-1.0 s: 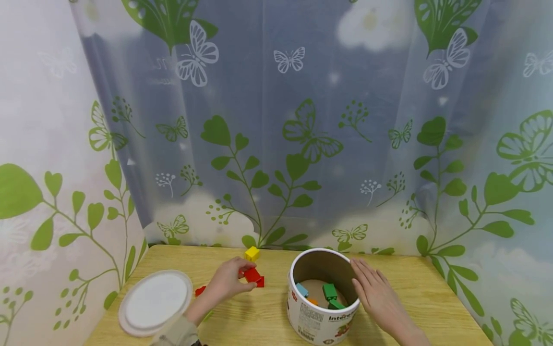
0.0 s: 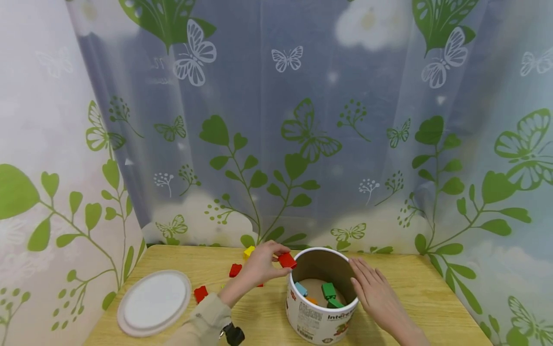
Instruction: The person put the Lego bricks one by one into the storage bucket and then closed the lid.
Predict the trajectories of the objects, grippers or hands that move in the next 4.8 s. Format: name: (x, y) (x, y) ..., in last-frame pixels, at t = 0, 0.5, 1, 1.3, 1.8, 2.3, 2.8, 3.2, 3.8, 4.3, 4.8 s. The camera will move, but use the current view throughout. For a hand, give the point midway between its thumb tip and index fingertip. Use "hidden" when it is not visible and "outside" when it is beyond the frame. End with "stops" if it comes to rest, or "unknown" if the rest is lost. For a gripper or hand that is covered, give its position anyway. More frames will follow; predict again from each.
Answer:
red Lego brick: (287, 260) (305, 260) (315, 265) (320, 278) (319, 292) stops
left hand: (290, 257) (307, 257) (318, 261) (321, 259) (313, 251) (288, 248) (260, 252) (241, 264) (215, 294) (212, 302) (214, 306)

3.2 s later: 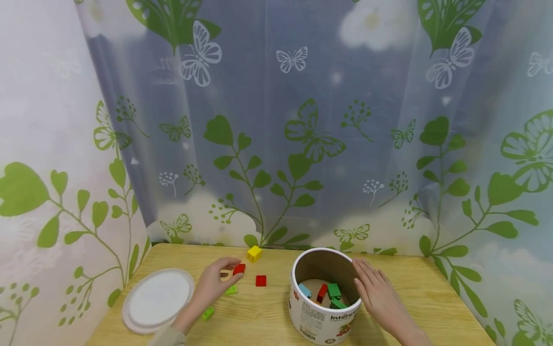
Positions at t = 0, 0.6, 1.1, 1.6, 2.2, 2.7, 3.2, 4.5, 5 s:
lime green Lego brick: (207, 312) (207, 312) (206, 309) (208, 310) (213, 303) (224, 285) (236, 273) (299, 259) (317, 260)
left hand: (244, 264) (219, 293) (215, 301) (217, 305) (221, 298) (231, 280) (242, 269) (302, 257) (319, 257)

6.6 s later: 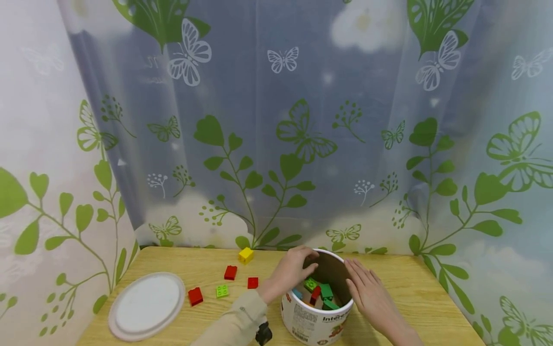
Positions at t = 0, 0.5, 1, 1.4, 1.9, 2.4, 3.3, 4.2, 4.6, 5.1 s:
red Lego brick: (195, 296) (195, 296) (195, 296) (195, 296) (195, 296) (194, 294) (199, 289) (209, 275) (217, 270) (237, 261)
left hand: (316, 256) (300, 246) (274, 245) (248, 251) (220, 262) (208, 282) (208, 284) (218, 271) (226, 266) (244, 258)

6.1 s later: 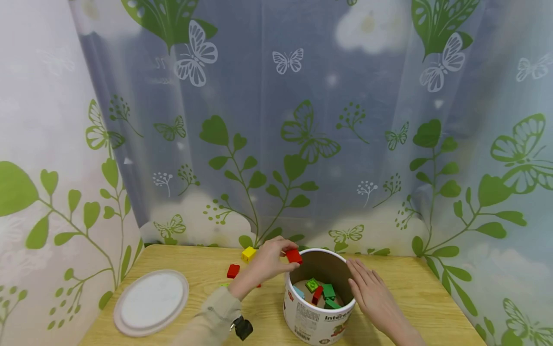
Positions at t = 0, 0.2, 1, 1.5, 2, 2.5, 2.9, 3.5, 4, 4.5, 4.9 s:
red Lego brick: (293, 256) (302, 256) (319, 268) (315, 271) (305, 289) stops
left hand: (298, 252) (307, 253) (322, 264) (317, 268) (318, 268) (318, 255) (300, 248) (264, 248) (242, 267) (235, 283) (234, 285)

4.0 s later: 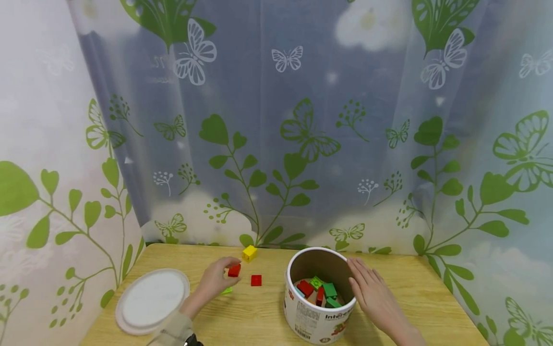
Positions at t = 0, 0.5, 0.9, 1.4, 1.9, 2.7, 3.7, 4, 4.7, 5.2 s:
lime green Lego brick: (227, 290) (226, 287) (227, 288) (230, 279) (236, 271) (252, 262) (304, 259) (312, 261) (315, 270) (314, 290)
left hand: (243, 265) (236, 282) (235, 283) (237, 275) (243, 266) (259, 258) (306, 257) (315, 259) (317, 266) (319, 266)

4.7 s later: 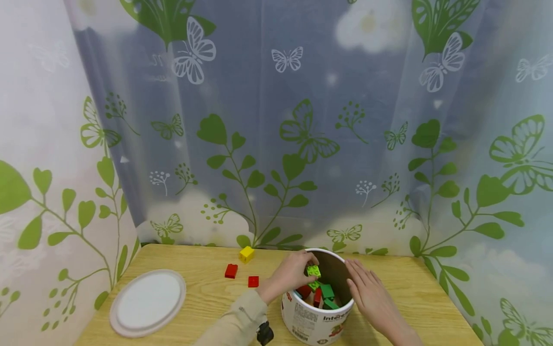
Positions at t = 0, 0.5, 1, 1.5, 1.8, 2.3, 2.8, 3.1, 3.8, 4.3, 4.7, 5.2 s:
lime green Lego brick: (313, 271) (311, 292) (309, 298) stops
small red Lego brick: (253, 282) (253, 282) (253, 282) (253, 282) (253, 282) (253, 282) (254, 281) (255, 280) (258, 271) (269, 263) (291, 261) (310, 264)
left hand: (315, 267) (317, 267) (316, 255) (293, 245) (273, 248) (262, 268) (260, 276) (261, 275) (264, 266) (273, 259) (294, 258) (313, 261)

